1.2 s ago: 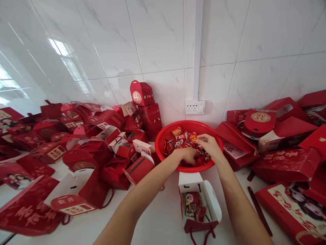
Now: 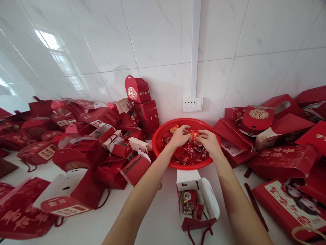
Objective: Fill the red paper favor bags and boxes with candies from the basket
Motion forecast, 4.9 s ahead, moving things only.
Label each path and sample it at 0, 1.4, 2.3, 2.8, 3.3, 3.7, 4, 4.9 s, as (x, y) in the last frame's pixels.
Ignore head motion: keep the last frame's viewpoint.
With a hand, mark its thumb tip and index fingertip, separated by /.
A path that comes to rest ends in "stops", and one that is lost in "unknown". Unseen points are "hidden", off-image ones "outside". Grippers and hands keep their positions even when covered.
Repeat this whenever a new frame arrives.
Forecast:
left hand: (189, 136)/(191, 128) (193, 137)/(194, 133) (199, 136)/(196, 134) (196, 135)/(197, 136) (192, 139)/(195, 139) (188, 148)/(190, 147) (192, 160)/(193, 151) (195, 159)/(191, 150)
right hand: (194, 138)/(196, 132) (195, 131)/(197, 132) (195, 133)/(200, 134) (194, 133)/(199, 134) (195, 140)/(197, 140) (196, 139)/(197, 138) (196, 138)/(197, 138) (197, 136)/(200, 135)

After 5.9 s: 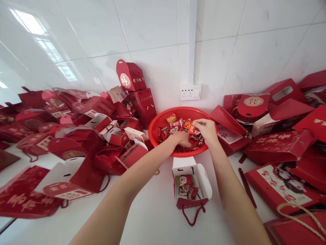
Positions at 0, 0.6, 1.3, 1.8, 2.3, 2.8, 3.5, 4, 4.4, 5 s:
small orange-red wrapped candy: (192, 129) (192, 129) (192, 130) (192, 130) (192, 130) (193, 126) (192, 125) (195, 123) (195, 124) (197, 122)
left hand: (190, 149)/(187, 146) (190, 151)/(185, 150) (191, 152)/(188, 151) (191, 151)/(189, 151) (190, 152)/(189, 151) (187, 138)/(190, 138) (185, 119)/(187, 120) (181, 131)/(187, 128) (191, 148)/(188, 141) (191, 148)/(192, 141)
right hand: (193, 123)/(192, 123) (192, 122)/(196, 122) (191, 122)/(194, 123) (192, 123)/(195, 123) (191, 123)/(193, 123) (194, 119)/(195, 120) (193, 121)/(193, 119) (194, 123)/(195, 117) (195, 123)/(196, 118) (197, 121)/(198, 116)

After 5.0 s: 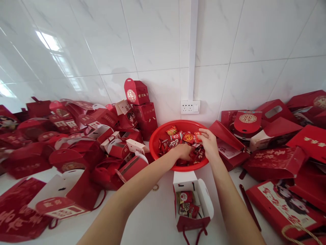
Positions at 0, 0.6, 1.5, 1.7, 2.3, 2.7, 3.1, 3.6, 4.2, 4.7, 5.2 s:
small orange-red wrapped candy: (197, 135) (197, 135) (192, 135) (188, 135) (194, 131) (198, 130) (199, 129) (205, 128) (197, 132) (187, 139) (190, 140)
dark red candy packet with white label: hidden hidden hidden hidden hidden hidden hidden hidden (178, 138) (180, 127) (183, 133)
left hand: (192, 161)/(192, 154) (188, 147)/(191, 141) (183, 132)/(186, 130) (183, 131)/(188, 131) (191, 133)/(191, 128) (178, 139)/(182, 135) (185, 164)/(189, 161) (181, 157)/(187, 161) (179, 139)/(183, 132) (178, 131)/(179, 122) (182, 137)/(182, 130)
right hand: (198, 134)/(199, 130) (198, 134)/(199, 129) (192, 132)/(193, 130) (190, 129)/(191, 126) (190, 136)/(191, 123) (197, 133)/(198, 122) (198, 132)/(198, 123) (204, 131)/(203, 122) (196, 135)/(197, 130) (186, 140)/(187, 138) (191, 141)/(189, 139)

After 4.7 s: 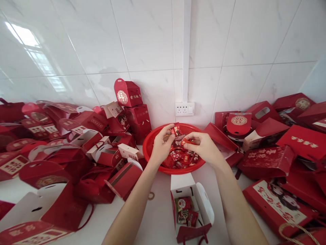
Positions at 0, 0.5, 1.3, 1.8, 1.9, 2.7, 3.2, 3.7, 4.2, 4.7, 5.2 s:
small orange-red wrapped candy: (183, 143) (186, 144) (193, 136) (192, 137) (192, 138) (193, 135) (194, 134) (194, 136) (195, 136) (192, 149) (184, 224)
dark red candy packet with white label: (176, 131) (179, 136) (179, 137) (176, 139) (177, 138) (182, 133) (182, 142) (184, 143) (184, 142) (174, 139) (178, 144)
left hand: (174, 135)/(175, 125) (178, 141)/(178, 133) (181, 141)/(183, 136) (174, 137)/(180, 135) (173, 137)/(180, 135) (175, 130)/(178, 135) (183, 140)/(180, 147) (185, 141)/(185, 139) (183, 138)/(184, 144) (174, 134)/(173, 140) (177, 138)/(177, 144)
right hand: (183, 145)/(183, 142) (187, 145)/(185, 143) (191, 138)/(195, 136) (189, 139)/(193, 137) (189, 140)/(193, 138) (186, 138)/(194, 136) (190, 137)/(195, 136) (190, 140)/(195, 137) (190, 142)/(196, 137) (189, 157)/(189, 152) (192, 188)/(182, 184)

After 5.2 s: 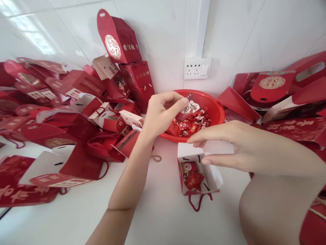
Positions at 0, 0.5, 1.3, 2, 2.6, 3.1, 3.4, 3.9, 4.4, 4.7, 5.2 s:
dark red candy packet with white label: (188, 108) (177, 117) hidden hidden hidden hidden hidden hidden hidden hidden hidden
dark red candy packet with round white label: hidden hidden hidden (197, 117) (197, 110) (195, 106) (197, 105) (199, 108) (200, 109) (202, 105) (202, 100)
left hand: (187, 100)/(186, 108) (177, 114)/(179, 112) (185, 137)/(183, 134) (179, 134)/(179, 138) (185, 109)/(185, 116) (195, 105)/(196, 109) (193, 99)/(195, 104) (194, 100)/(195, 104) (198, 98)/(195, 109) (195, 95)/(196, 102) (194, 96)/(197, 92)
right hand: (203, 158)/(191, 153) (214, 149)/(202, 137) (200, 125)/(196, 118) (199, 114)/(197, 115) (197, 105)/(200, 107) (197, 102)/(199, 105) (195, 109)/(196, 110) (194, 114)/(195, 114) (197, 118)/(198, 118) (199, 111)/(197, 111) (206, 103)/(199, 92)

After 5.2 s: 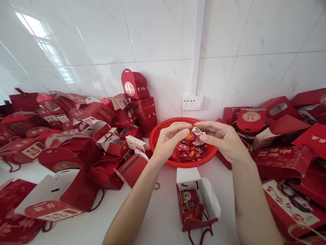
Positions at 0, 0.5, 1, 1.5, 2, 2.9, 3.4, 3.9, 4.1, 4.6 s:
open red favor box with white lining and cord handle: (196, 203) (196, 203) (196, 203) (196, 203) (196, 203) (202, 217) (209, 227) (204, 157) (195, 147) (193, 145)
dark red candy packet with round white label: (197, 132) (196, 133) (198, 137) (199, 137) (205, 180) (200, 224) hidden hidden hidden hidden
left hand: (190, 130)/(193, 126) (192, 135)/(189, 123) (193, 135)/(192, 131) (192, 133)/(190, 132) (187, 134)/(187, 131) (187, 201)/(191, 192) (196, 197)/(202, 199) (186, 149)/(188, 139) (182, 142)/(182, 132) (179, 138)/(183, 123)
right hand: (199, 136)/(194, 126) (197, 138)/(195, 128) (198, 141)/(198, 132) (201, 140)/(199, 131) (203, 172)/(194, 172) (206, 177)/(208, 174) (210, 164)/(212, 163) (232, 143)/(215, 125) (219, 151)/(208, 121) (200, 141)/(198, 124)

